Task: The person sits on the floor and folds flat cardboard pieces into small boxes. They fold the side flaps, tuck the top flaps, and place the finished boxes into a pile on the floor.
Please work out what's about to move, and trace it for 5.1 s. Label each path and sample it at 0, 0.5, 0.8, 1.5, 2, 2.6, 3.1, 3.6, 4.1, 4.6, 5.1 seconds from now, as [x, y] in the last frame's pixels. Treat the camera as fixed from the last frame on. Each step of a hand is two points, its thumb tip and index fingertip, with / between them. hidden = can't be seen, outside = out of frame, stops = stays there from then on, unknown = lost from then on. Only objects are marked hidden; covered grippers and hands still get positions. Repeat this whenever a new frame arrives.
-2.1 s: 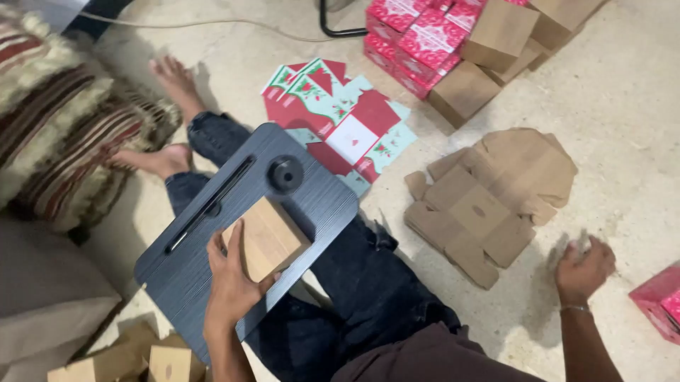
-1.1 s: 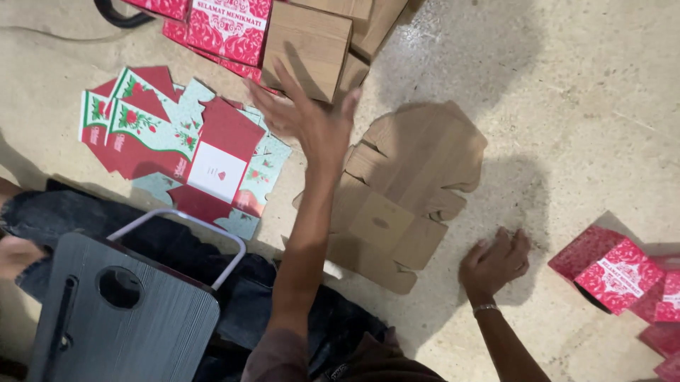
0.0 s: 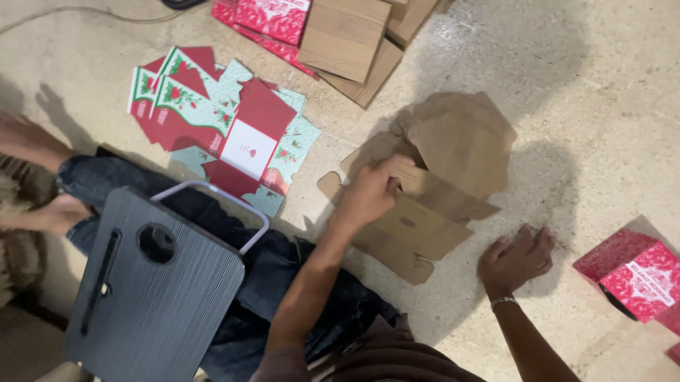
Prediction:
wood-patterned cardboard box blank: [436, 180] [340, 232] [113, 377] [158, 355] [171, 340] [134, 331] [159, 325] [152, 333] [163, 322] [169, 326] [141, 363]
left hand: [395, 185]/[409, 164] [263, 328]/[238, 340] outside [183, 342]/[151, 325] outside [154, 359]/[142, 335] [157, 348]/[149, 325] outside [120, 332]/[102, 318] outside outside
right hand: [503, 238]/[526, 226] [509, 247]/[526, 234] [502, 252]/[521, 256] [230, 298]/[219, 276] [123, 303]/[83, 262] [30, 306]/[11, 302] [99, 344]/[97, 338] [147, 352]/[118, 340] outside/[152, 364] [183, 354]/[181, 338] outside

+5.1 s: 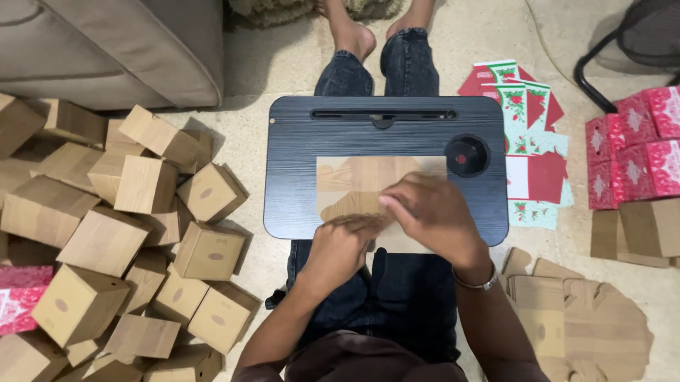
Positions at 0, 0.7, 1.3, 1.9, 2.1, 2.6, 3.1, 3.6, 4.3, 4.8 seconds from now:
wood-patterned cardboard box blank: [380, 199] [381, 211] [373, 170] [372, 159] [359, 160] [336, 181] [342, 190] [331, 194] [333, 200] [345, 206]
left hand: [369, 234]/[383, 229] [353, 188]/[383, 181] [378, 273]/[387, 232] [364, 229]/[360, 188] [363, 235]/[363, 225] [392, 248]/[408, 217] [411, 235]/[418, 212] [347, 156]/[364, 121] [330, 175]/[337, 152] [318, 166]/[320, 155]
right hand: [377, 198]/[382, 198] [494, 201]/[476, 192] [393, 241]/[395, 237] [406, 212]/[419, 201] [424, 223]/[428, 216] [413, 172]/[410, 162] [408, 184]/[414, 184] [385, 163]/[408, 143] [372, 187]/[382, 166] [347, 186]/[343, 147]

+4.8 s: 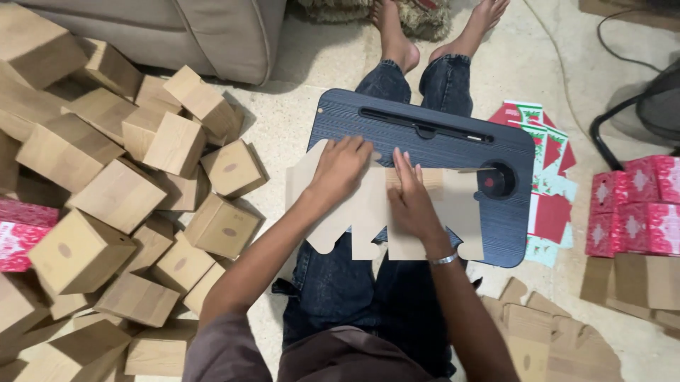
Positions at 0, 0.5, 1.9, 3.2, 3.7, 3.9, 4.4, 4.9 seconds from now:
wood-patterned cardboard box blank: [382, 207] [374, 213] [387, 209] [412, 205] [414, 195] [406, 191] [394, 198] [389, 199]
left hand: [361, 164]/[367, 154] [342, 195]/[346, 166] [314, 217]/[308, 175] [372, 215]/[353, 188] [386, 238]/[382, 198] [400, 231]/[378, 202] [376, 222]/[358, 203] [373, 221]/[371, 196]
right hand: [391, 188]/[393, 151] [352, 197]/[366, 175] [320, 231]/[319, 179] [382, 253]/[390, 190] [437, 237]/[431, 204] [430, 225]/[444, 187] [448, 301]/[440, 230] [447, 258]/[448, 230]

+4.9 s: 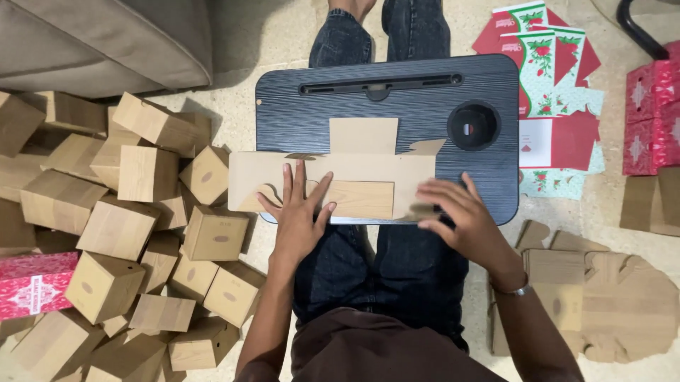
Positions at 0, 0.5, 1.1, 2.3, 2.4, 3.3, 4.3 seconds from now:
wood-patterned cardboard box blank: [345, 178] [346, 177] [338, 193] [323, 186] [327, 176] [332, 156] [348, 134]
left hand: [335, 204]/[329, 177] [362, 206]/[344, 197] [369, 222]/[365, 201] [298, 215]/[283, 196] [304, 211]/[282, 180] [331, 203]/[337, 201] [338, 209]/[337, 179]
right hand: [419, 228]/[413, 198] [415, 217]/[431, 208] [399, 216]/[402, 214] [391, 197]/[394, 181] [383, 197]/[386, 183] [373, 202]/[363, 173] [343, 230]/[337, 199]

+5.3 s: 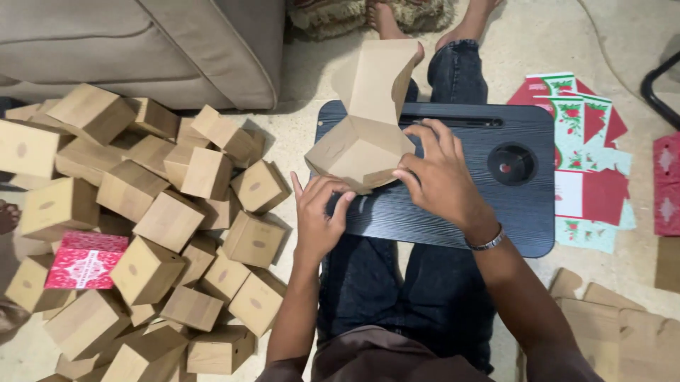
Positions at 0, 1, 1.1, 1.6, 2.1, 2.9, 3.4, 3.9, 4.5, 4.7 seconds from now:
wood-patterned cardboard box blank: [367, 133] [351, 146] [351, 143] [358, 157] [370, 158] [396, 166] [397, 163] [412, 162] [404, 163] [394, 166]
left hand: [351, 192]/[352, 194] [334, 194]/[336, 181] [335, 194]/[337, 181] [312, 184]/[314, 179] [345, 189]/[352, 179] [364, 200]/[372, 188] [368, 200]/[376, 191] [372, 222]/[384, 211] [392, 216]/[386, 190] [367, 126]/[334, 83]
right hand: [394, 173]/[407, 173] [347, 193]/[358, 193] [345, 193]/[356, 193] [383, 161]/[378, 138] [360, 174]/[358, 169] [387, 192]/[393, 182] [385, 199]/[380, 194] [415, 214]/[388, 209] [452, 137]/[487, 98] [429, 126]/[440, 78]

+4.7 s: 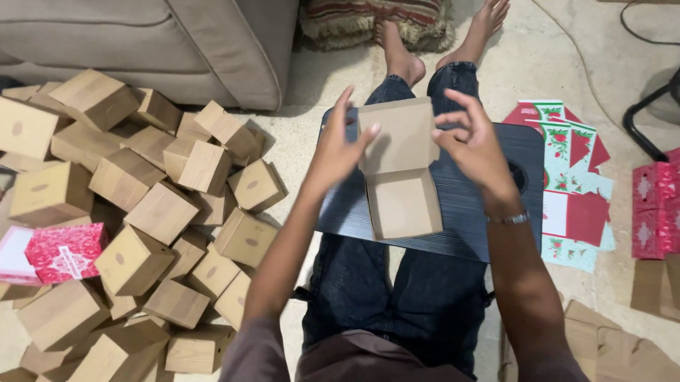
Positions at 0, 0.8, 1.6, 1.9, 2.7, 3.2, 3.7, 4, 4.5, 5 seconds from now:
wood-patterned cardboard box blank: [401, 170] [407, 157] [412, 188] [411, 187] [410, 181] [408, 179] [407, 180] [402, 177] stops
left hand: [380, 129]/[350, 86] [382, 116]/[386, 107] [381, 197]/[381, 173] [389, 199]/[375, 170] [387, 193]/[374, 169] [371, 185]/[370, 170] [371, 191]/[370, 181] [391, 215]/[362, 155] [390, 201]/[398, 196] [387, 204]/[388, 181]
right hand: [436, 135]/[450, 90] [457, 135]/[457, 132] [434, 188]/[438, 196] [430, 189]/[435, 189] [429, 193]/[432, 187] [431, 191]/[432, 183] [427, 196]/[431, 193] [440, 218]/[459, 173] [416, 203]/[402, 188] [421, 209]/[429, 174]

